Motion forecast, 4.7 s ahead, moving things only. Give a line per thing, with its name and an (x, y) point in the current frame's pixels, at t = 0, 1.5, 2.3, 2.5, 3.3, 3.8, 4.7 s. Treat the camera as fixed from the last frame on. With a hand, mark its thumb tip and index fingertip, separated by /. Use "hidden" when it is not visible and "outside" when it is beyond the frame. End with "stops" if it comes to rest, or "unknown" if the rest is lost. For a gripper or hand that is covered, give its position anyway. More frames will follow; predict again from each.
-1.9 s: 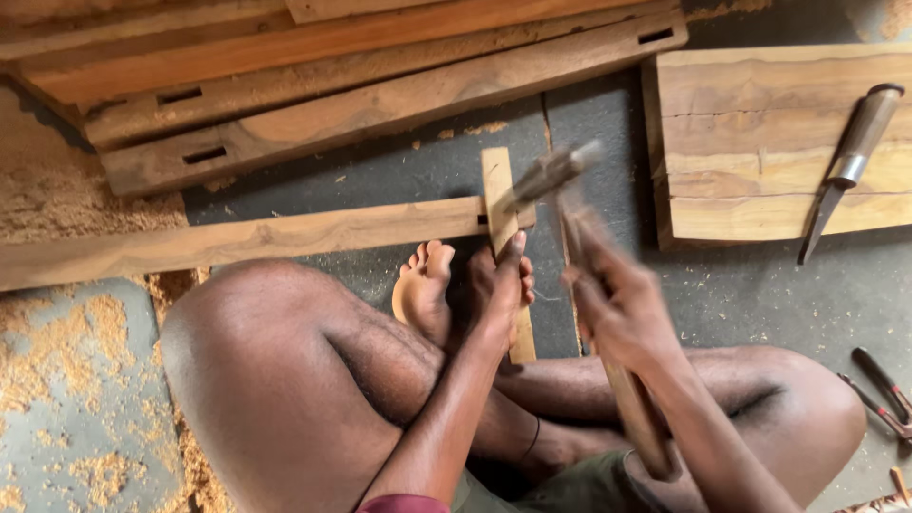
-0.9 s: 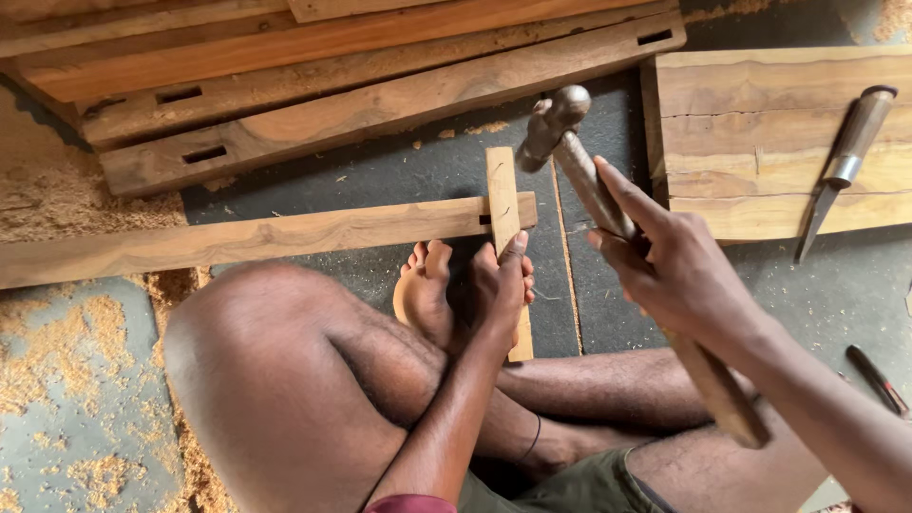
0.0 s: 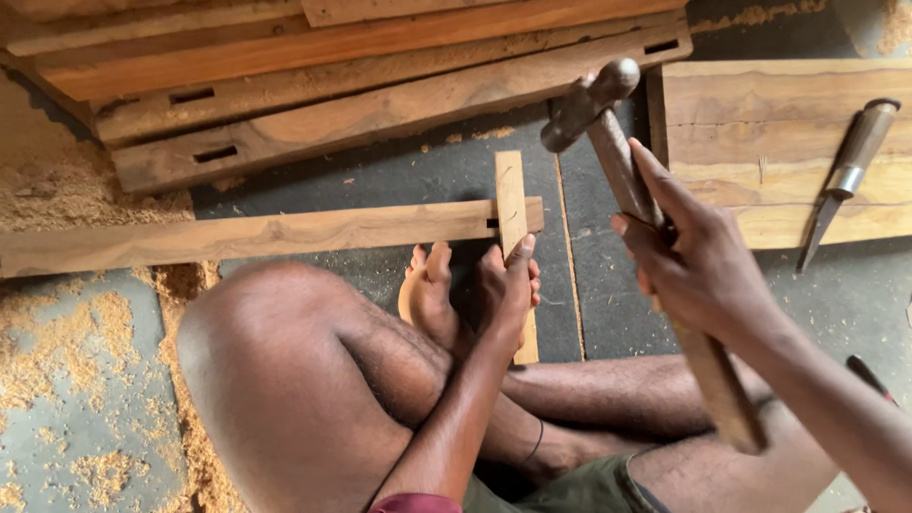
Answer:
ball-peen hammer with wooden handle: (656, 242) (615, 292) (620, 301) (633, 301) (634, 263) (632, 244) (631, 264)
pale yellow wooden strip with nails: (517, 256) (505, 271) (501, 274) (512, 271) (518, 256) stops
left hand: (532, 236)/(532, 257) (518, 248)/(513, 255) (517, 254)/(512, 260) (530, 260)/(517, 252) (533, 241)/(536, 257) stops
right hand: (620, 232)/(642, 155) (592, 302)/(591, 232) (587, 308)/(593, 234) (609, 302)/(630, 234) (604, 263)/(604, 175) (601, 245)/(595, 159) (604, 266)/(613, 190)

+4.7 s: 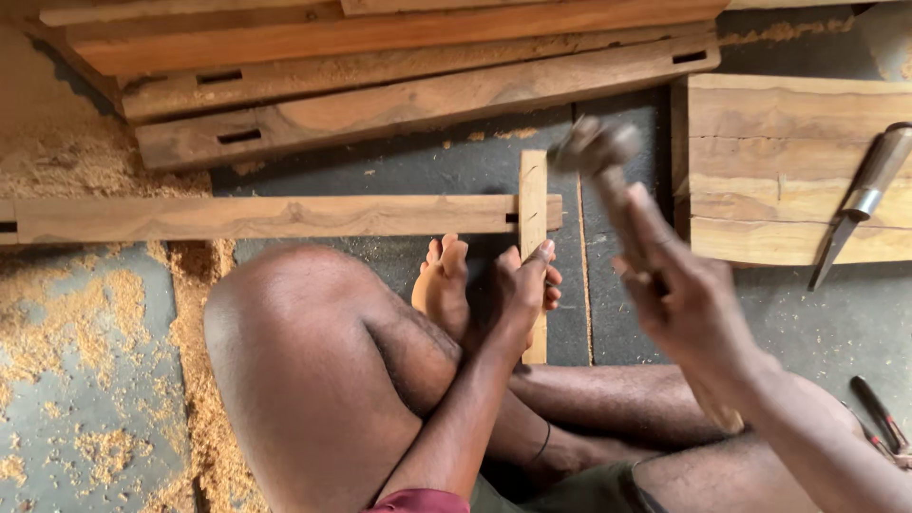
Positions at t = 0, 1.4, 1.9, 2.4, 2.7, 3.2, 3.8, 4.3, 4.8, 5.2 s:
ball-peen hammer with wooden handle: (653, 271) (630, 309) (668, 361) (655, 395) (650, 391) (632, 392) (635, 333) (607, 252) (610, 249) (615, 247)
pale yellow wooden strip with nails: (533, 256) (530, 252) (562, 261) (546, 294) (531, 256) (519, 243) (519, 254) stops
long wooden beam with mortise slots: (274, 218) (274, 218) (274, 218) (274, 218) (274, 218) (275, 182) (261, 177) stops
left hand: (549, 244)/(550, 262) (548, 239)/(546, 256) (557, 246)/(574, 266) (552, 278)/(533, 261) (532, 224)/(499, 216) (527, 196)/(519, 199) (528, 205)/(526, 206) stops
right hand: (624, 271)/(639, 197) (605, 293)/(627, 229) (652, 346)/(690, 284) (643, 391)/(673, 342) (639, 387)/(669, 338) (621, 386)/(650, 335) (611, 312)/(650, 258) (589, 259)/(620, 203) (592, 248)/(621, 199) (588, 240)/(613, 184)

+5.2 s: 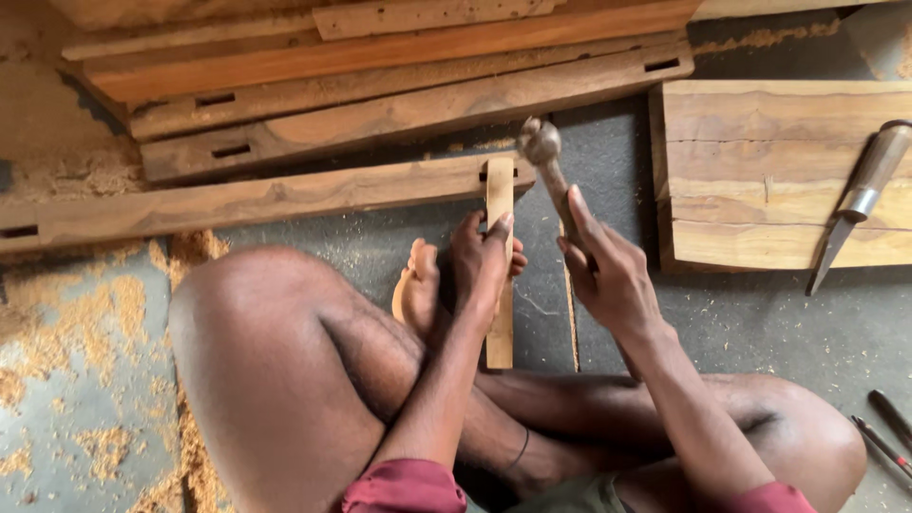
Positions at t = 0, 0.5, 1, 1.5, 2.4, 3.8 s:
ball-peen hammer with wooden handle: (584, 249) (612, 263) (612, 248) (612, 262) (604, 255) (597, 253)
pale yellow wooden strip with nails: (500, 264) (501, 273) (794, 154) (758, 148) stops
reddish-brown wooden strip with nails: (432, 16) (432, 16) (432, 16) (432, 16) (481, 111) (518, 253)
left hand: (507, 213)/(507, 216) (516, 226)/(508, 216) (846, 183)/(872, 177) (623, 90)/(647, 87) (482, 146)/(462, 110) (543, 268)/(532, 269)
right hand: (560, 244)/(576, 186) (586, 244)/(610, 186) (602, 221)/(618, 197) (611, 223)/(623, 211) (590, 234)/(587, 224) (577, 266)/(588, 222)

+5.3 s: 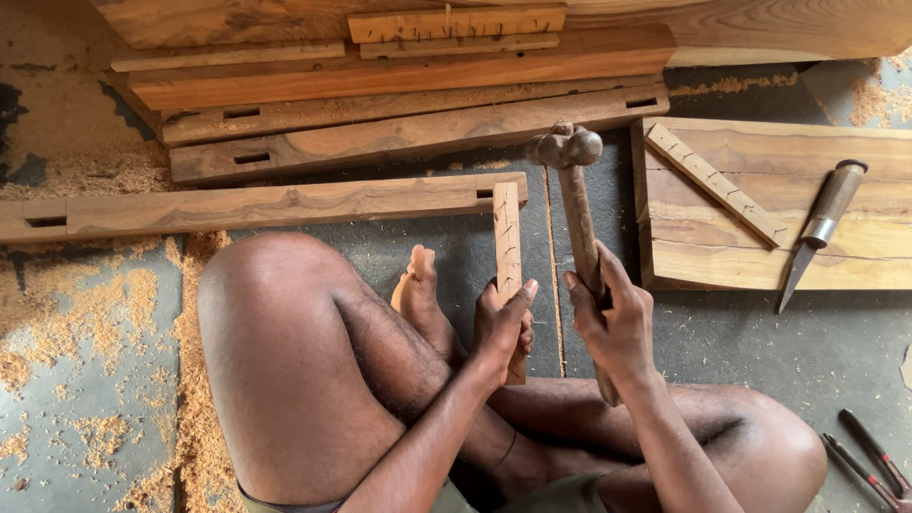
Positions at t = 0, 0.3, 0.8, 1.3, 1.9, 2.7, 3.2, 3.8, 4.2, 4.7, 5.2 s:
ball-peen hammer with wooden handle: (587, 264) (598, 260) (607, 255) (605, 278) (609, 270) (595, 292) (583, 371) (594, 387) (566, 383) (569, 376) (560, 383)
reddish-brown wooden strip with nails: (510, 282) (506, 262) (498, 226) (474, 94) (461, 114) (513, 167) (512, 175) (516, 171) (517, 173) (527, 187) (527, 185)
long wooden beam with mortise slots: (268, 205) (268, 205) (268, 205) (268, 205) (275, 220) (293, 236) stops
left hand: (534, 284)/(522, 294) (535, 267)/(519, 276) (492, 223)/(507, 224) (482, 123)/(483, 119) (465, 107)/(461, 126) (516, 150)/(520, 156) (511, 159)/(511, 160) (512, 159)/(519, 171) (514, 163)/(519, 172) (518, 176)/(529, 184) (523, 173)/(531, 176)
right hand: (569, 283)/(586, 240) (579, 281)/(596, 236) (587, 269)/(601, 231) (597, 265)/(591, 261) (508, 223)/(503, 183) (576, 290)/(578, 298) (547, 407)/(575, 389) (555, 415)/(582, 400) (532, 422)/(557, 407) (536, 415)/(558, 401) (526, 423)/(551, 401)

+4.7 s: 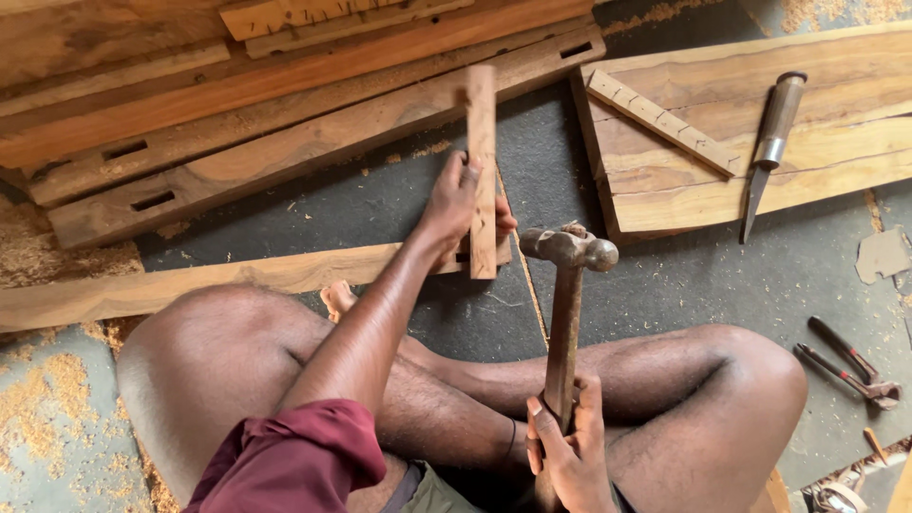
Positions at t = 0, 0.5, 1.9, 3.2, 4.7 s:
ball-peen hammer with wooden handle: (561, 359) (554, 368) (538, 377) (524, 361) (526, 361)
reddish-brown wooden strip with nails: (483, 172) (483, 171) (479, 167) (476, 170) (478, 207)
left hand: (472, 161)/(484, 166) (476, 157)/(484, 157) (471, 158)/(466, 151) (469, 159)/(476, 161) (476, 199)/(471, 187)
right hand: (536, 406)/(555, 387) (529, 416)/(549, 389) (516, 411)/(540, 386) (511, 402)/(528, 373) (516, 392)/(532, 364)

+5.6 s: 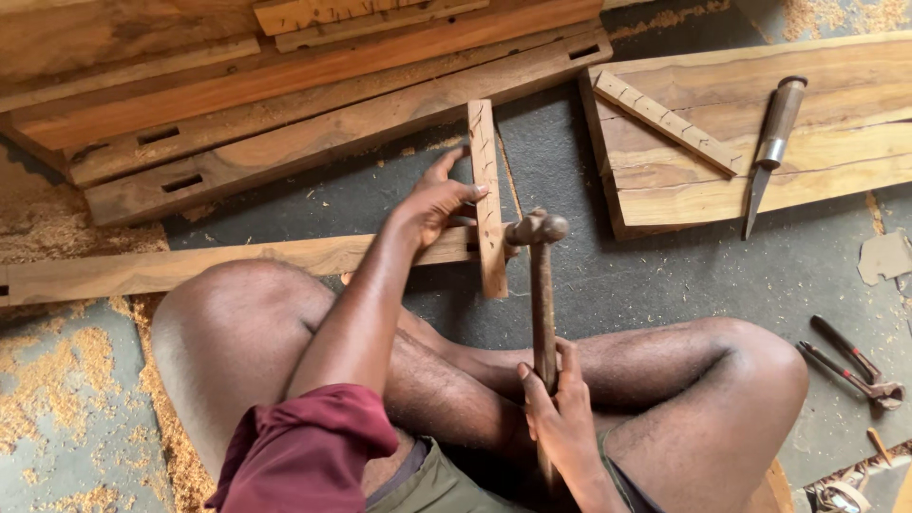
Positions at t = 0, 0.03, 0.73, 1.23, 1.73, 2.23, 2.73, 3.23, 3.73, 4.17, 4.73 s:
ball-peen hammer with wooden handle: (544, 346) (549, 345) (567, 345) (563, 358) (543, 347) (537, 346) (572, 338) (571, 339) (562, 348) (523, 336) (540, 337)
reddish-brown wooden strip with nails: (487, 198) (489, 196) (495, 215) (489, 225) (488, 229) (489, 231) (494, 221) (492, 246) (489, 234) stops
left hand: (487, 188)/(469, 154) (486, 189)/(467, 152) (484, 200)/(479, 191) (483, 201)/(483, 195) (484, 205)/(483, 197) (485, 208)/(484, 200) (495, 207)/(494, 200) (489, 232)/(480, 189) (483, 213)/(472, 185) (478, 209)/(474, 194) (485, 189)/(481, 181)
right hand: (524, 366)/(541, 345) (527, 365)/(543, 346) (542, 370)/(559, 351) (533, 388)/(556, 360) (526, 374)/(542, 346) (527, 369)/(542, 340) (545, 361)/(563, 343) (544, 362)/(560, 346) (533, 378)/(551, 352) (510, 359)/(524, 332) (519, 360)/(534, 331)

